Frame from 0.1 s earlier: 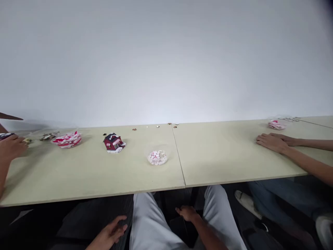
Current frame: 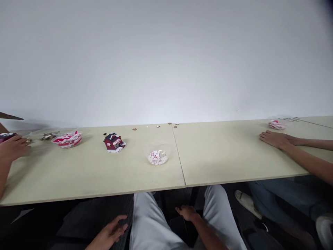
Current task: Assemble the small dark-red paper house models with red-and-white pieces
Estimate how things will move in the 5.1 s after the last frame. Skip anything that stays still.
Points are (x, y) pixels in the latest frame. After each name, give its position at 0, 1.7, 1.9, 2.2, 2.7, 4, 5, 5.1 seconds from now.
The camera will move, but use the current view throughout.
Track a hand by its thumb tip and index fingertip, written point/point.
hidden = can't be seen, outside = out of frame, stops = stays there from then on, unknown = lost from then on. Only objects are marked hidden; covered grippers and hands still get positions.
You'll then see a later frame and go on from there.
clear bowl of small red-and-white pieces: (157, 156) (157, 156) (157, 156) (157, 156) (158, 156) (170, 143) (174, 132) (174, 131)
left hand: (126, 225)/(129, 219) (162, 153)/(162, 155) (163, 153)/(162, 155) (162, 153)/(162, 154) (157, 155)/(160, 153) (171, 143)/(170, 144) (168, 129)/(167, 131) (166, 129)/(166, 130)

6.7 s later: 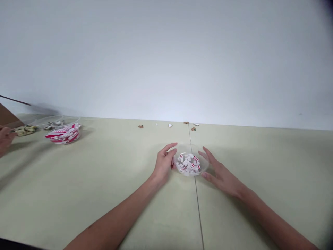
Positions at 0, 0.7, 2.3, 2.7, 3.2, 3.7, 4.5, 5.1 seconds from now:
clear bowl of small red-and-white pieces: (190, 161) (190, 160) (188, 162) (193, 159) (194, 159) (196, 158) (194, 158) (199, 164)
clear plastic bowl: hidden hidden hidden (159, 134) (218, 157) (248, 162) (78, 112) (72, 114)
right hand: (202, 174)/(205, 147) (199, 176)/(206, 146) (198, 177)/(198, 154) (200, 169)/(203, 151) (201, 168)/(208, 146) (202, 167)/(207, 147) (202, 168)/(206, 151) (208, 177)/(209, 159)

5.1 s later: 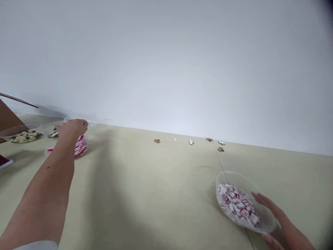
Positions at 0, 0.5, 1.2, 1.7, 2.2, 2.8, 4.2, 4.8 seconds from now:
clear bowl of small red-and-white pieces: (242, 203) (233, 197) (242, 193) (243, 194) (248, 191) (240, 193) (243, 196) (243, 203)
clear plastic bowl: (85, 122) (87, 125) (90, 129) stops
left hand: (86, 124)/(84, 125) (116, 126)/(112, 127) (237, 187)/(225, 174) (244, 198)/(237, 184) (265, 219)/(251, 188) (243, 199)/(240, 198) (234, 192)/(233, 196) (226, 193)/(225, 183)
right hand: (262, 229)/(258, 198) (257, 224)/(257, 196) (278, 220)/(270, 200) (278, 229)/(272, 201) (289, 231)/(280, 207) (279, 229)/(265, 204) (294, 221)/(287, 187) outside

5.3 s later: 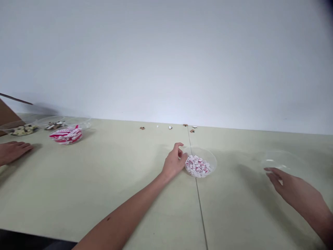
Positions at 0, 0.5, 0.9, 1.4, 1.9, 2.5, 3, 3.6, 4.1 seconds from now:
clear bowl of small red-and-white pieces: (199, 163) (198, 163) (198, 163) (198, 163) (200, 168) (196, 169) (200, 170) (197, 171) (201, 181)
clear plastic bowl: (237, 140) (179, 130) (138, 126) (107, 124) stops
clear bowl of long red-and-white striped pieces: (67, 135) (67, 135) (67, 135) (67, 135) (67, 135) (67, 135) (67, 135) (161, 142) (203, 135)
left hand: (186, 153)/(184, 146) (175, 140)/(175, 139) unknown

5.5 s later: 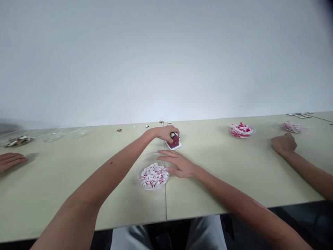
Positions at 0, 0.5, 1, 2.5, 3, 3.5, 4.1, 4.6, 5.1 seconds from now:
clear bowl of small red-and-white pieces: (154, 174) (155, 172) (164, 155) stops
dark-red paper house model: (174, 140) (136, 151) (144, 150) (140, 145) (143, 148) (144, 149) (144, 148) (142, 150) (140, 156)
small red-and-white paper piece: hidden hidden hidden (149, 152) (133, 137) (145, 150) stops
left hand: (172, 144)/(179, 137) (143, 145)/(147, 133) (148, 145)/(150, 138) (149, 154)/(153, 145) (129, 137)/(129, 138) (142, 145)/(142, 148) (143, 146)/(142, 148) (143, 147)/(142, 149) (144, 150)/(142, 151)
right hand: (165, 171)/(157, 160) (160, 183)/(175, 184) (167, 163)/(168, 158) (142, 151)/(144, 154) (143, 149)/(147, 134) (149, 144)/(150, 138) stops

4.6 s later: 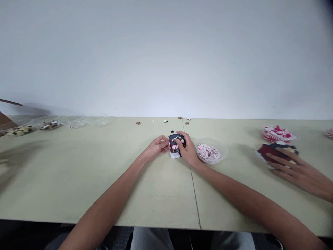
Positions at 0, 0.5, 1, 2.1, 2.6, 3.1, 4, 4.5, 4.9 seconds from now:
clear bowl of small red-and-white pieces: (210, 151) (210, 151) (210, 151) (210, 151) (210, 151) (210, 151) (206, 152) (173, 152) (179, 163)
dark-red paper house model: (176, 144) (177, 151) (184, 204) outside hidden hidden hidden hidden hidden
dark-red paper house model: (276, 154) (276, 154) (276, 154) (276, 154) (276, 154) (276, 154) (276, 154) (241, 150) (219, 155)
small red-and-white paper piece: (169, 145) (169, 145) (168, 160) (178, 175) (132, 167) (81, 158) hidden hidden hidden
left hand: (171, 141)/(168, 143) (172, 145)/(168, 145) (172, 164)/(167, 162) (185, 191)/(186, 165) (112, 154)/(105, 142) (79, 144)/(65, 140) (215, 144)/(209, 140) (170, 152)/(172, 152) (189, 151)/(188, 150)
right hand: (178, 140)/(177, 133) (178, 141)/(177, 134) (179, 160)/(179, 150) (183, 165)/(171, 151) (237, 158)/(232, 149) outside outside (243, 156)/(246, 141) (221, 163)/(227, 146)

